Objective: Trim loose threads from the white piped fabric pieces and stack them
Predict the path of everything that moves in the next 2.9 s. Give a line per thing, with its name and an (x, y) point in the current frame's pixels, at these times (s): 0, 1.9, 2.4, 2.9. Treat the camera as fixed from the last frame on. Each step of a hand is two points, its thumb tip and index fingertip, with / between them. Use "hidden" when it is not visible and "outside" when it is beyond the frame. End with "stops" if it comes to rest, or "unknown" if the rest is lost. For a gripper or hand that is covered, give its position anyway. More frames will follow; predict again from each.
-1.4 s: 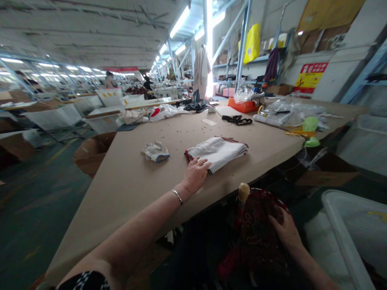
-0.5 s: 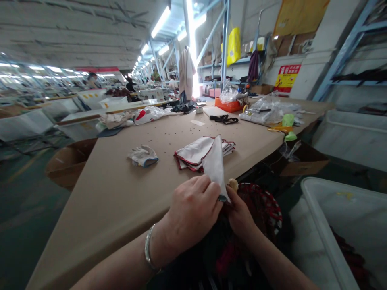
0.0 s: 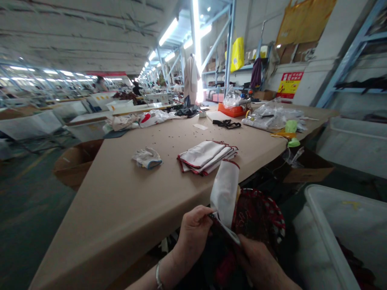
white-lined red patterned fabric piece: (225, 197) (236, 204) (241, 203) (235, 200)
left hand: (215, 221)/(218, 224) (232, 187)/(230, 189) (233, 184)/(233, 187) (231, 194)/(229, 196)
right hand: (237, 250)/(232, 249) (241, 190)/(237, 193) (244, 176)/(242, 175) (234, 183)/(233, 188)

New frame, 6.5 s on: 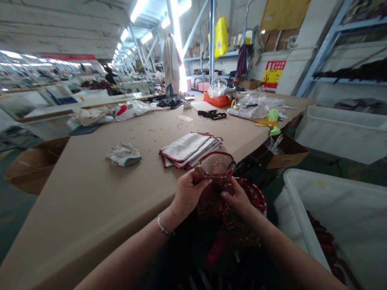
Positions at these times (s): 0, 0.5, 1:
white-lined red patterned fabric piece: (215, 185) (228, 201) (237, 213)
left hand: (211, 182)/(208, 180) (171, 159)/(171, 162) (181, 160)/(185, 161)

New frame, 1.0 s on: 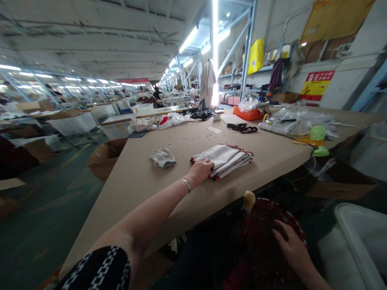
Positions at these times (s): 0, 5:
white-lined red patterned fabric piece: (218, 156) (246, 214)
left hand: (210, 168)/(213, 169) (228, 205)/(228, 205)
right hand: (274, 229)/(273, 222) (254, 209)/(252, 212)

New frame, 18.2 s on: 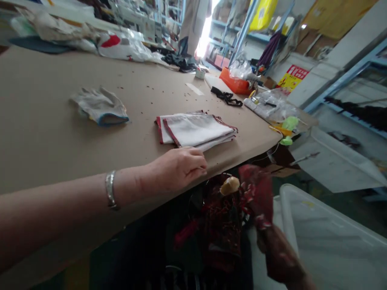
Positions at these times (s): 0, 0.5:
left hand: (205, 170)/(203, 175) (195, 177)/(190, 180)
right hand: (263, 214)/(256, 224) (251, 189)/(248, 175)

